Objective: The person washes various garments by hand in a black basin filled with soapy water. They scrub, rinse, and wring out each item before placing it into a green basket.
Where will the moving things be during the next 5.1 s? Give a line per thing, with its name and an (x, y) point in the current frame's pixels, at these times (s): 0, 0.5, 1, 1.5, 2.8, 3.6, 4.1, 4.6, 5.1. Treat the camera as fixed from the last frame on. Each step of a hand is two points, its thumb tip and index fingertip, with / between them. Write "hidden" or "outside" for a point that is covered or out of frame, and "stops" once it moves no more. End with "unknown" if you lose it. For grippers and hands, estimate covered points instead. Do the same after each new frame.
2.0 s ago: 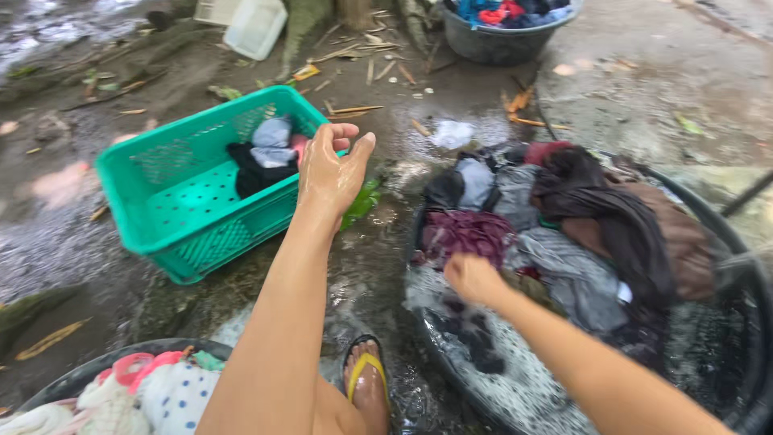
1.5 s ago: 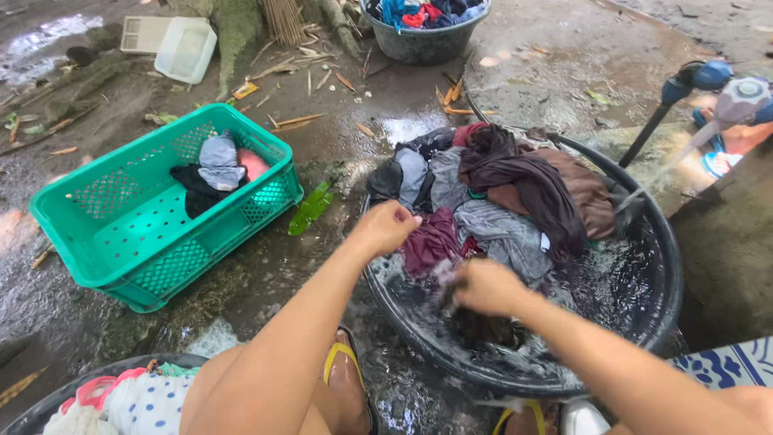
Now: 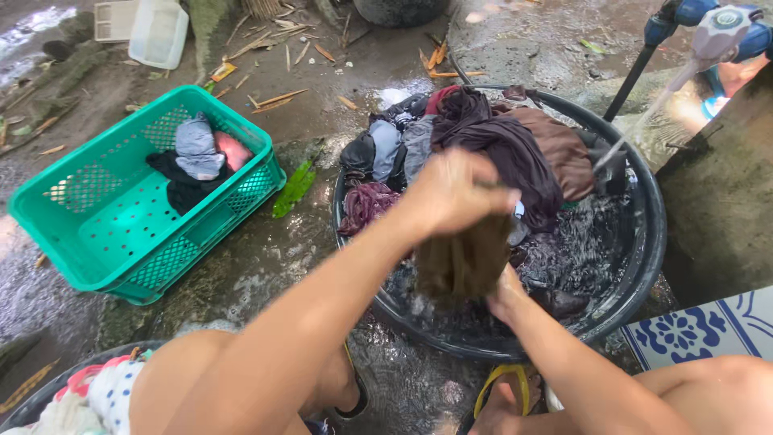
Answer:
olive green garment: (463, 251) (429, 231) (497, 282) (452, 279) (460, 250) (488, 234) (432, 137) (432, 164) (422, 237)
left hand: (506, 207)/(482, 189) (418, 197)/(443, 216) (429, 257)/(414, 279) (420, 267)/(412, 238) (464, 282)/(424, 199) (495, 239)/(512, 196) (373, 150)/(423, 142) (381, 129)/(419, 142) (456, 217)/(443, 215)
right hand: (487, 243)/(468, 240) (455, 204)/(475, 195) (460, 303)/(468, 275) (470, 226)/(471, 228) (475, 189)/(461, 194) (486, 223)/(456, 245) (482, 104)/(439, 94) (470, 104)/(461, 117) (372, 328)/(380, 304)

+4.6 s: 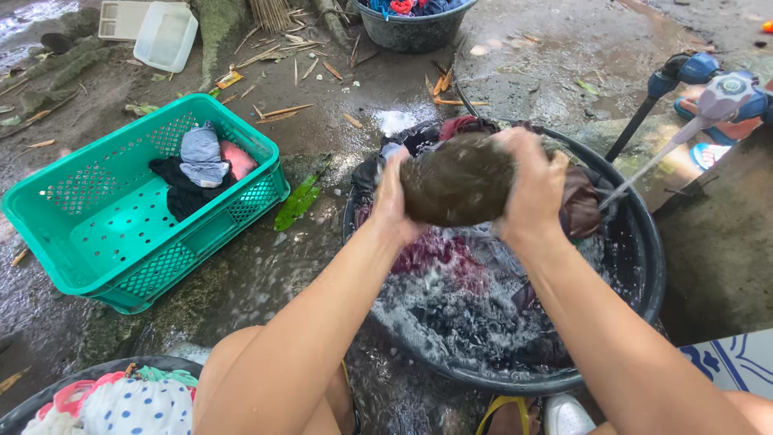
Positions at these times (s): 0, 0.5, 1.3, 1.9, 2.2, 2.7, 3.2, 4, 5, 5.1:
olive green garment: (457, 181) (436, 251) (222, 107) (208, 146) stops
maroon garment: (425, 254) (425, 254) (425, 254) (394, 259) (401, 228) (446, 262) (484, 210) (405, 289) (520, 261) (509, 285)
left hand: (405, 143)/(440, 158) (465, 232)/(450, 230) (250, 116)/(234, 119) (404, 187)/(399, 193) (397, 209)/(396, 235) (454, 231)/(448, 232) (453, 169)/(446, 142) (418, 311)/(404, 297) (434, 150)/(420, 132) (424, 208)/(412, 183)
right hand: (508, 128)/(497, 140) (388, 341)/(397, 317) (277, 87)/(283, 115) (442, 314)/(426, 291) (427, 199)/(434, 190) (471, 253)/(468, 240) (489, 221)/(490, 198) (445, 324)/(434, 311) (555, 141)/(550, 144) (555, 170)/(557, 165)

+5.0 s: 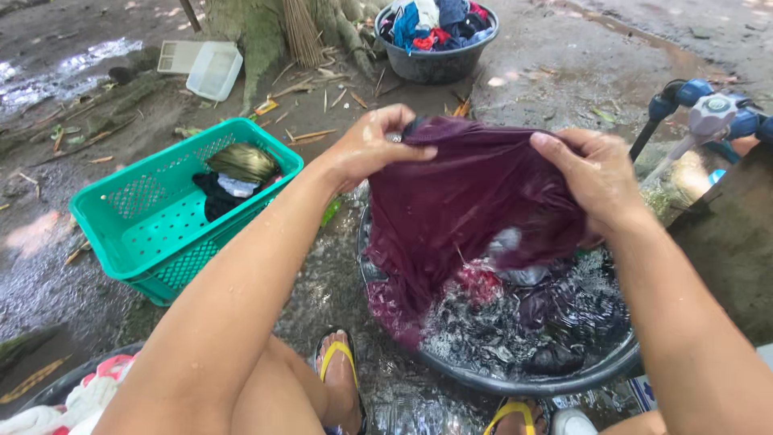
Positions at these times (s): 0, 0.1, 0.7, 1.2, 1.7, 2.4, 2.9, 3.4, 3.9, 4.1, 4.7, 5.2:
maroon garment: (465, 211) (464, 236) (417, 284) (454, 263) (450, 269) (462, 299) (440, 302) (464, 250) (497, 190) (466, 294) (432, 284) (450, 301)
left hand: (428, 156)/(418, 142) (422, 207)/(414, 188) (428, 325)/(426, 318) (452, 245)/(458, 229) (466, 199)/(463, 199) (424, 322)/(443, 282) (437, 333)/(443, 303) (399, 240)/(413, 210) (451, 157)/(457, 103) (460, 273)/(460, 224) (467, 320)/(453, 296) (455, 201)/(460, 240)
right hand: (530, 149)/(528, 153) (534, 175)/(538, 172) (485, 328)/(467, 299) (491, 281)/(476, 261) (473, 229)/(474, 222) (507, 306)/(498, 268) (483, 324)/(471, 294) (545, 243)/(508, 198) (535, 35)/outside (481, 230)/(476, 210) (468, 330)/(477, 320) (466, 286)/(478, 299)

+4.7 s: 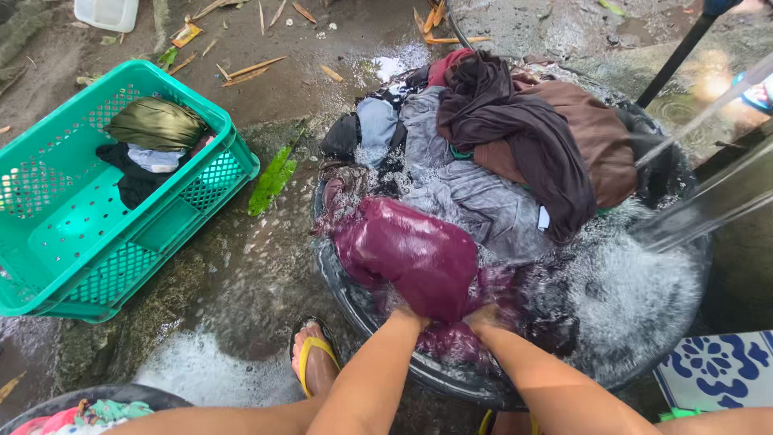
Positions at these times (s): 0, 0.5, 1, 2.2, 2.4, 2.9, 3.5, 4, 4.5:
maroon garment: (413, 256) (431, 291) (510, 92) (386, 186) (373, 215) (362, 268) (140, 171) (81, 226) (81, 226)
left hand: (455, 296)/(438, 268) (426, 173)/(439, 216) (422, 212)/(388, 142) (323, 132)/(397, 167) (395, 150)/(416, 182) (392, 211)/(381, 209) (98, 154)/(81, 179) (225, 223)/(191, 221) (433, 244)/(435, 252)
right hand: (457, 300)/(466, 286) (451, 267)/(466, 277) outside (415, 115)/(416, 125) (333, 312)/(346, 293) (343, 376)/(353, 353) (298, 234)/(289, 187) (444, 297)/(447, 282) (457, 258)/(469, 237)

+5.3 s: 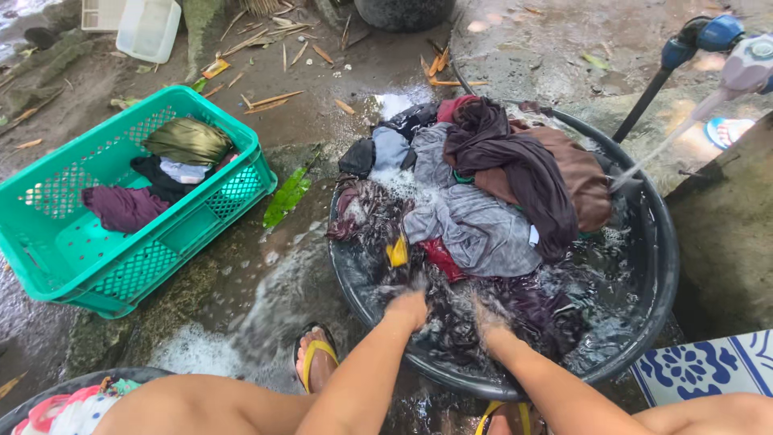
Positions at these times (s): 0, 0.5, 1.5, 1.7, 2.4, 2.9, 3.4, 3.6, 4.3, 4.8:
black garment: (453, 317) (514, 199) (470, 328) (471, 324) (526, 162) (514, 241) (475, 169) (475, 212) (466, 281) (268, 149)
left hand: (433, 318)/(422, 291) (482, 297)/(487, 267) (453, 326)/(445, 308) (455, 328)/(446, 313) (466, 255)/(467, 229) (494, 201)/(522, 197) (395, 180)/(439, 172) (387, 146)/(442, 155) (488, 251)/(473, 268) (213, 174)/(254, 180)
right hand: (478, 338)/(473, 305) (557, 168)/(607, 134) (504, 335)/(498, 316) (499, 341)/(496, 323) unknown

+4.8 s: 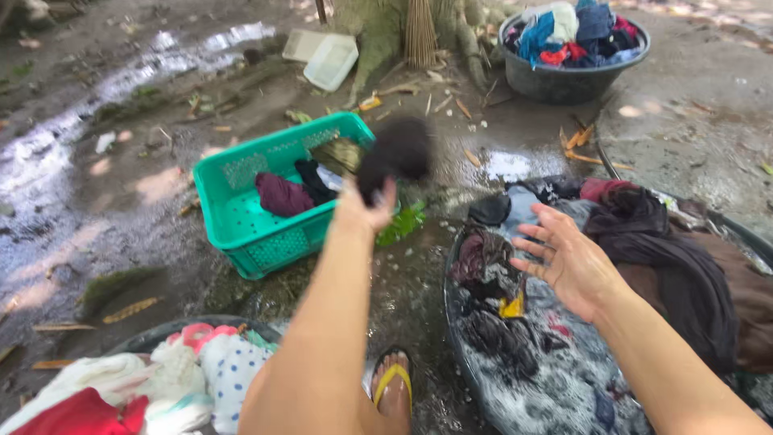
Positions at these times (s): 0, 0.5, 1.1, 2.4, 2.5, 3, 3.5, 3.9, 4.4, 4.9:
black garment: (396, 157) (283, 184) stops
dark garment with navy panel: (498, 338) (491, 329) (586, 359) (568, 331) (627, 304) (670, 262) (496, 333) (549, 374) outside (691, 283)
left hand: (351, 167)/(381, 181) (483, 242)/(467, 242) (555, 274)/(580, 298) (572, 262)/(582, 258) (580, 223)/(608, 209) (441, 141)/(452, 125) (499, 343)/(507, 341) (549, 342)/(556, 300) (580, 306)/(589, 277) (641, 232)/(676, 203)
right hand: (552, 219)/(537, 213) (511, 374)/(513, 366) (571, 255)/(575, 271) (613, 357)/(602, 366) (672, 340)/(651, 334) outside (561, 404)/(543, 384) (564, 388)/(570, 378) outside (671, 280)/(633, 258)

